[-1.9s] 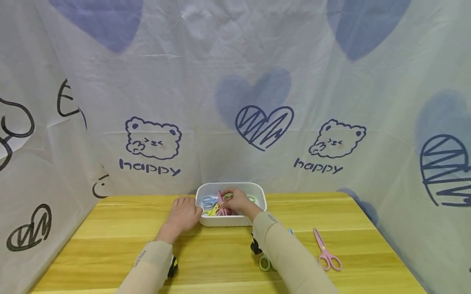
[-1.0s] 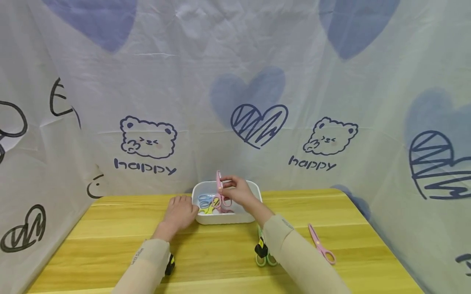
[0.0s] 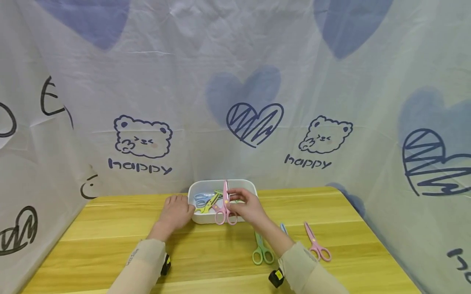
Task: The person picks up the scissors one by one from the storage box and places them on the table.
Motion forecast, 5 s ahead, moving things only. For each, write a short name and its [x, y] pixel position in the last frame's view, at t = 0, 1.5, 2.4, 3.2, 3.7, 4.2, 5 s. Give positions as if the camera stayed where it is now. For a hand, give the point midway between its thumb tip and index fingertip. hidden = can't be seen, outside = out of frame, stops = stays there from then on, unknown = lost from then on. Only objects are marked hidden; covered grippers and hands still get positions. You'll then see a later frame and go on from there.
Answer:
pink scissors: [225, 206] [232, 246] [233, 250] stops
right hand: [226, 196] [231, 233] [233, 241] [235, 243] [236, 243] [235, 244] [233, 237]

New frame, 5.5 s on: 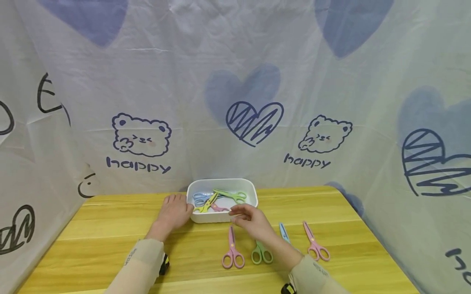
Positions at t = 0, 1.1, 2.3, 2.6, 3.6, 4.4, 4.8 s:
right hand: [231, 211] [224, 183] [226, 194] [225, 196] [224, 194] [225, 188] [226, 184]

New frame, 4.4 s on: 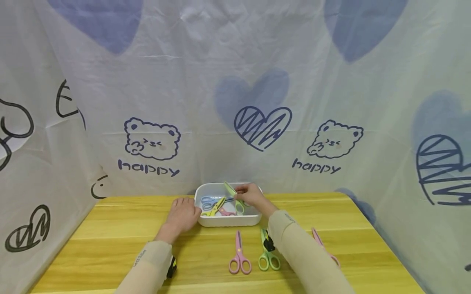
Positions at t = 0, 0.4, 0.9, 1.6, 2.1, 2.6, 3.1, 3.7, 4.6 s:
light green scissors: [235, 197] [236, 194] [237, 192] [234, 195] [228, 205] [222, 217] [216, 230] [212, 244] [211, 249]
right hand: [233, 192] [234, 188] [235, 185] [233, 187] [229, 196] [223, 207] [217, 218] [212, 229] [211, 232]

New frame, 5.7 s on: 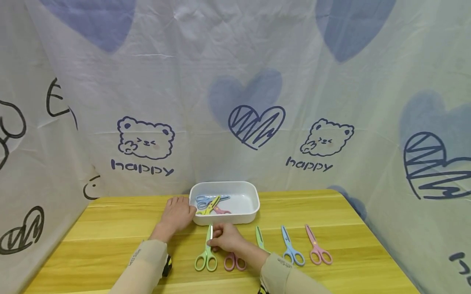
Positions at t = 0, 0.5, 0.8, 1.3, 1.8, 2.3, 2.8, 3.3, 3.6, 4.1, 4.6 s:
right hand: [209, 234] [210, 232] [210, 232] [210, 234] [210, 233] [212, 224] [228, 196] [249, 184] [253, 188] [254, 195] [255, 193]

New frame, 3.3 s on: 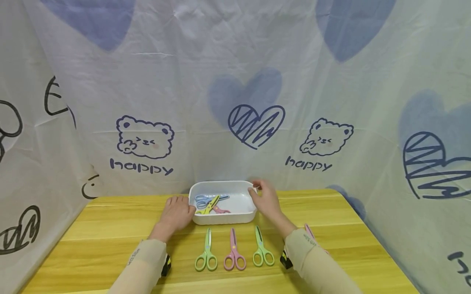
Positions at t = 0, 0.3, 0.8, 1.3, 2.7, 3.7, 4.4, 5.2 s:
left hand: [191, 200] [190, 201] [191, 201] [192, 200] [217, 193] [219, 197] [221, 195] [221, 191]
right hand: [249, 183] [252, 188] [253, 194] stops

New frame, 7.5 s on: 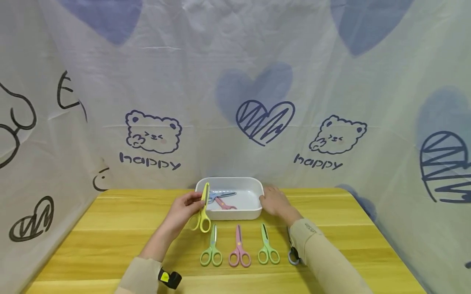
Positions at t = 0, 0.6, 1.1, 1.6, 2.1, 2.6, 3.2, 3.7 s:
yellow scissors: [203, 211] [193, 230] [187, 240] [187, 243] [188, 245] stops
left hand: [204, 196] [196, 213] [192, 222] [190, 226] [191, 230] stops

